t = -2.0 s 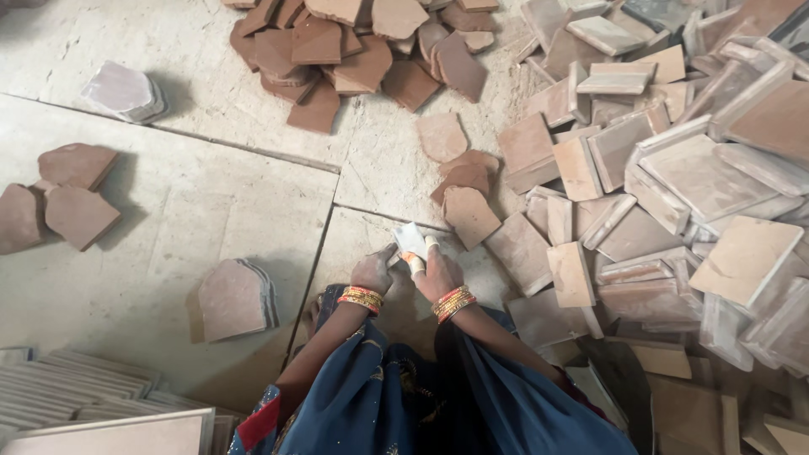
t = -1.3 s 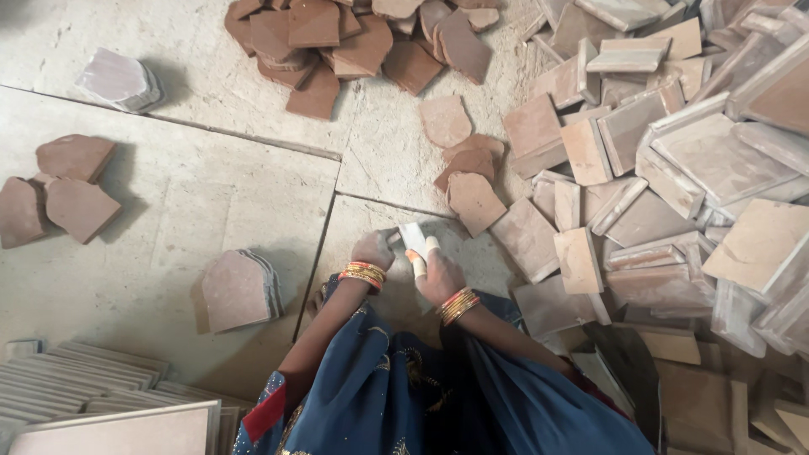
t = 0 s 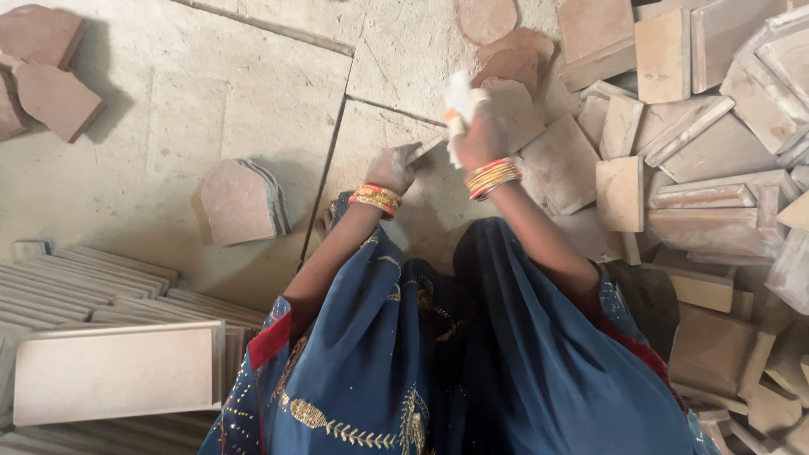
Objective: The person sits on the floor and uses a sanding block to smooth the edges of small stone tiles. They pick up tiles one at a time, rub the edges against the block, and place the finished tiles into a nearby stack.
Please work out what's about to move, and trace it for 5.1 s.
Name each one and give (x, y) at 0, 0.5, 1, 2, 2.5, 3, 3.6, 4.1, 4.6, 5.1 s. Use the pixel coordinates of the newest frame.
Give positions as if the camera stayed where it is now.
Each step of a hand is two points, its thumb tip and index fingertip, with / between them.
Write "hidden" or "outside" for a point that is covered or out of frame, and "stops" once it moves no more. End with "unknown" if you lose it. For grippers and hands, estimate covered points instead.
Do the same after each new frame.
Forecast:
small stone tile: (423, 149) (420, 150) (410, 155) (418, 145) (416, 150) (412, 135) (420, 133) (414, 136) (415, 129) (422, 136)
pale grey sanding block: (459, 111) (413, 158) (419, 156) (449, 126) (442, 128) (476, 99) (451, 107) (436, 129) (412, 146) (454, 122)
left hand: (422, 158)/(420, 141) (424, 159)/(418, 152) (417, 160)/(416, 154) (416, 153)/(418, 135) (414, 157)/(420, 146) (418, 146)/(418, 120) (413, 149)/(422, 121) (418, 145)/(422, 133) (422, 142)/(422, 123) (424, 155)/(416, 146)
right hand: (453, 117)/(471, 113) (434, 189)/(422, 159) (436, 188)/(426, 166) (457, 157)/(449, 149) (453, 155)/(442, 143) (484, 128)/(478, 113) (458, 142)/(449, 120) (440, 159)/(430, 139) (430, 171)/(417, 147) (457, 145)/(453, 117)

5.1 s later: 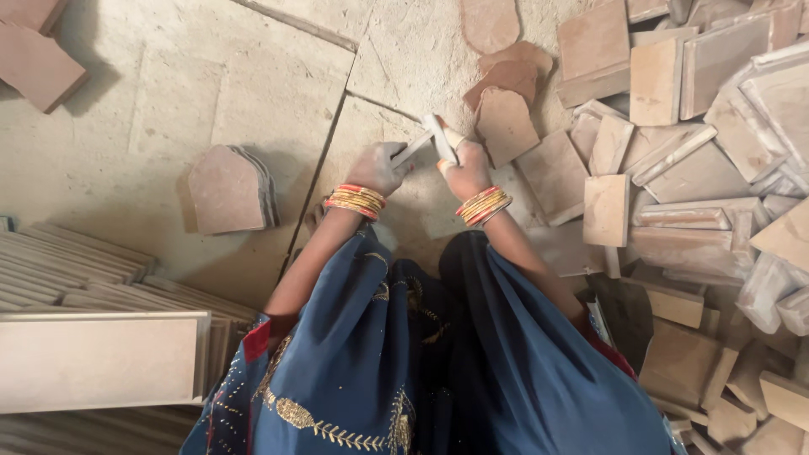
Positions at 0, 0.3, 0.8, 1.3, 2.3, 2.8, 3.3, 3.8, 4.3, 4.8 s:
small stone tile: (411, 149) (394, 155) (395, 165) (384, 170) (403, 145) (391, 166) (380, 167) (390, 164) (400, 157) (406, 146)
pale grey sanding block: (441, 140) (404, 146) (406, 156) (396, 165) (467, 129) (412, 151) (390, 126) (408, 115) (410, 117) (422, 110)
left hand: (412, 168)/(404, 158) (408, 161)/(398, 151) (410, 168)/(404, 159) (399, 171)/(396, 166) (410, 157)/(409, 130) (400, 166)/(405, 144) (393, 169)/(402, 154) (400, 166)/(403, 147) (404, 166)/(410, 146) (404, 155)/(414, 143)
right hand: (443, 161)/(441, 135) (428, 180)/(425, 172) (428, 192)/(422, 178) (415, 199)/(407, 184) (456, 138)/(480, 113) (399, 152)/(410, 144) (390, 135)/(409, 138) (412, 131)/(426, 124) (420, 129)/(433, 127) (424, 116)/(443, 102)

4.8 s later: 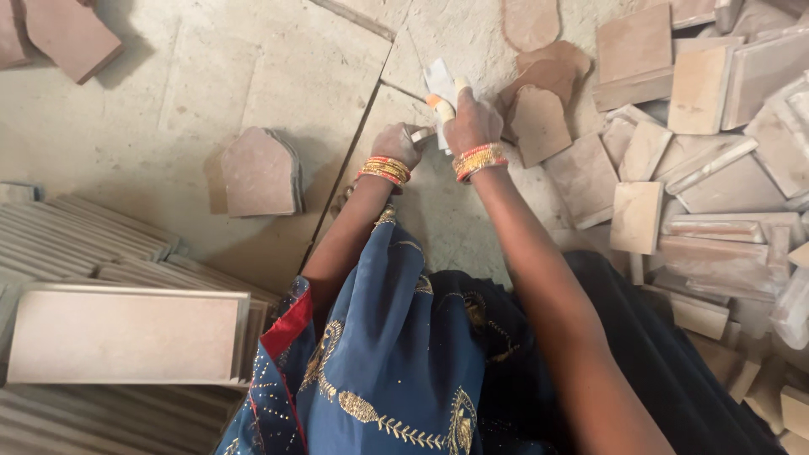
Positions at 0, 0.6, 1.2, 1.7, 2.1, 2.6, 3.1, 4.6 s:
small stone tile: (422, 134) (433, 125) (430, 127) (428, 129) (428, 127) (429, 130) (441, 138) (441, 138)
pale grey sanding block: (441, 97) (458, 126) (454, 128) (451, 117) (454, 116) (455, 115) (470, 120) (476, 124)
left hand: (420, 142)/(430, 131) (439, 135)/(437, 127) (431, 136)/(429, 134) (431, 137)/(429, 137) (431, 129)/(427, 133) (432, 137)/(430, 140) (430, 149)/(447, 137) (435, 143)/(449, 133)
right hand: (443, 104)/(463, 91) (452, 128)/(471, 125) (453, 133)/(474, 115) (449, 123)/(467, 106) (448, 120)/(473, 104) (455, 129)/(475, 112) (461, 130)/(478, 139) (467, 135)/(481, 134)

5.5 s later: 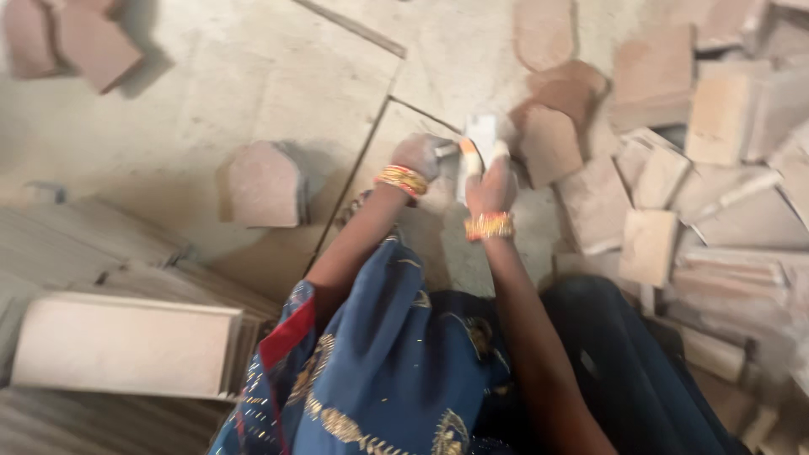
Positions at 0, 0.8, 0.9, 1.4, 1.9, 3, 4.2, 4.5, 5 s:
small stone tile: (446, 150) (468, 126) (468, 120) (456, 139) (450, 141) (456, 141) stops
pale grey sanding block: (479, 147) (496, 94) (502, 115) (492, 151) (475, 128) (514, 158) (476, 146) (482, 131) (482, 131)
left hand: (439, 153)/(453, 144) (472, 124)/(467, 126) (461, 122)/(459, 119) (449, 149)/(460, 135) (437, 151)/(452, 137) (444, 153)/(455, 136) (450, 151)/(456, 145) (447, 152)/(457, 138) (447, 152)/(462, 137)
right hand: (475, 155)/(489, 155) (497, 119)/(510, 113) (492, 131)/(508, 129) (488, 152)/(503, 147) (486, 147)/(490, 140) (507, 162)/(520, 157) (469, 185)/(473, 165) (487, 158)/(489, 144) (492, 155)/(489, 113)

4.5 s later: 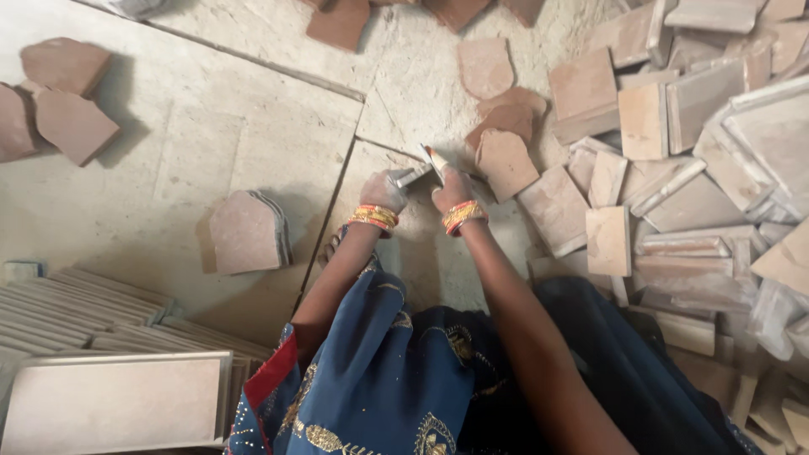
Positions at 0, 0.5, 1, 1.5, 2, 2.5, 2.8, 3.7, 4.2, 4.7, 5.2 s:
pale grey sanding block: (434, 163) (430, 163) (438, 156) (444, 176) (441, 174) (443, 175) (436, 156) (431, 162) (429, 162) (453, 195) (424, 169)
right hand: (442, 187)/(442, 174) (444, 184)/(434, 147) (450, 173)/(446, 163) (436, 174)/(444, 176) (438, 170)/(446, 170) (443, 176)/(453, 172) (437, 164)/(448, 163) (430, 162)/(444, 161) (427, 164)/(444, 166) (446, 195)/(459, 196) (436, 181)/(442, 177)

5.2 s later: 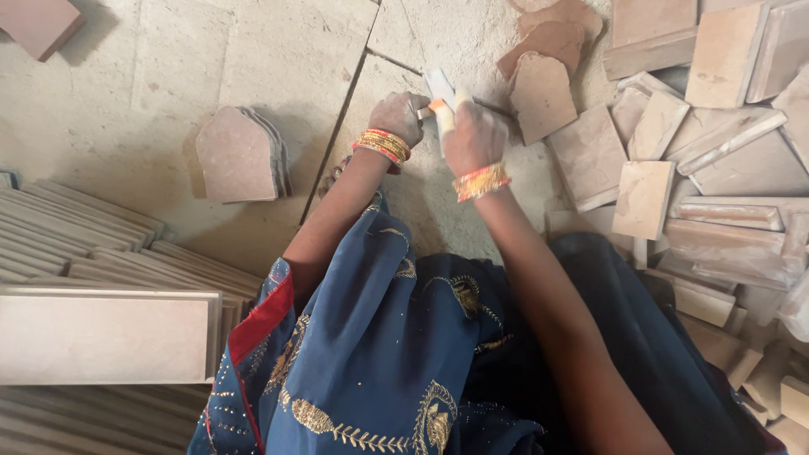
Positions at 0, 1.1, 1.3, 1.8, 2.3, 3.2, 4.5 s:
small stone tile: (425, 112) (420, 115) (419, 116) (431, 114) (433, 116) (405, 115) (428, 117)
pale grey sanding block: (441, 99) (439, 101) (440, 114) (469, 115) (457, 88) (430, 108) (469, 103)
left hand: (426, 119)/(429, 115) (415, 127)/(420, 118) (416, 125)/(421, 118) (419, 124)/(439, 103) (419, 124)/(442, 104) (386, 126)/(385, 125) (409, 131)/(402, 130)
right hand: (453, 114)/(460, 110) (441, 108)/(458, 103) (440, 121)/(461, 105) (461, 113)/(478, 113) (466, 112)/(471, 107) (440, 144)/(450, 113) (468, 127)/(475, 95)

